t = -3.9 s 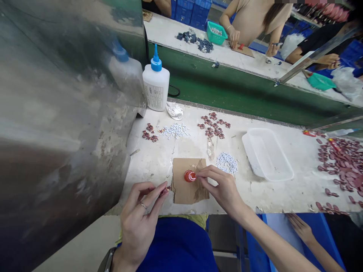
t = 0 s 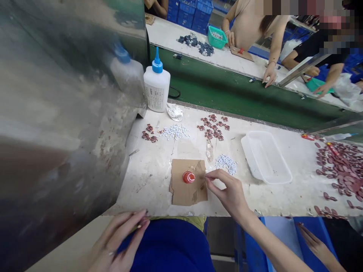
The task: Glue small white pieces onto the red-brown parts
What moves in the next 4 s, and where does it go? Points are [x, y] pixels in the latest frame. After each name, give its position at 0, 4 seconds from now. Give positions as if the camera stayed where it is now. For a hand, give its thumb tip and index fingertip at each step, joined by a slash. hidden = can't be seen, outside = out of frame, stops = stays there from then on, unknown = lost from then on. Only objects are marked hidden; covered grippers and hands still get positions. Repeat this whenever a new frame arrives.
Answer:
left hand: [140, 225]/[141, 214] [140, 230]/[138, 222]
right hand: [209, 178]/[206, 179] [211, 171]/[211, 174]

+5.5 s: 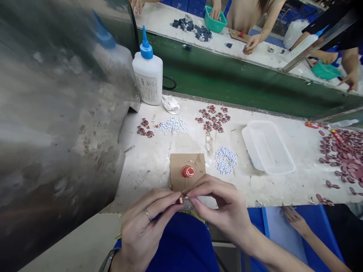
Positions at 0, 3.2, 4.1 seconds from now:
red-brown part: hidden [148, 225] [169, 191]
left hand: [178, 204]/[183, 199] [145, 226]/[151, 217] [171, 193]/[175, 187]
right hand: [191, 199]/[188, 200] [218, 172]/[217, 173] [199, 173]/[192, 175]

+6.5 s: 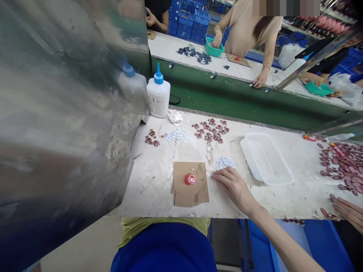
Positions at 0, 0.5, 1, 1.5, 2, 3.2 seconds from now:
red-brown part: hidden hidden hidden [170, 194] [172, 189] [185, 197]
small white piece: hidden hidden [212, 179] [196, 178] [195, 177] [188, 194]
right hand: [217, 179]/[211, 178] [214, 179]/[214, 180] [214, 180]/[213, 182] [201, 180]/[197, 180] [200, 179]/[195, 180] [198, 209]/[191, 196]

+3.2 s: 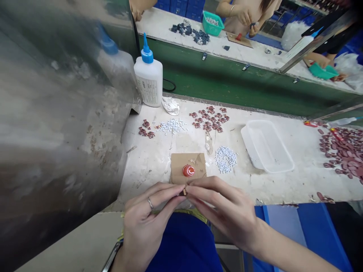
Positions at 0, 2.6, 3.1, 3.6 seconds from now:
red-brown part: hidden [145, 224] [162, 186] [177, 190]
small white piece: hidden [206, 165] [193, 170] [190, 182]
left hand: [182, 198]/[187, 193] [147, 223]/[151, 217] [164, 189]/[167, 186] [179, 192]/[181, 186]
right hand: [197, 203]/[189, 191] [209, 167]/[206, 170] [199, 171]/[194, 172] [196, 183]/[191, 182]

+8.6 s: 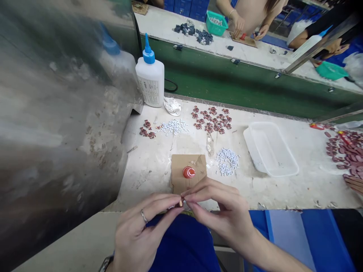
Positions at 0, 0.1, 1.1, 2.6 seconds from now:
red-brown part: [179, 203] [179, 203] [202, 108] hidden
right hand: [189, 205]/[186, 207] [190, 206]/[183, 207] [203, 105]/[202, 105] [215, 171]/[213, 173]

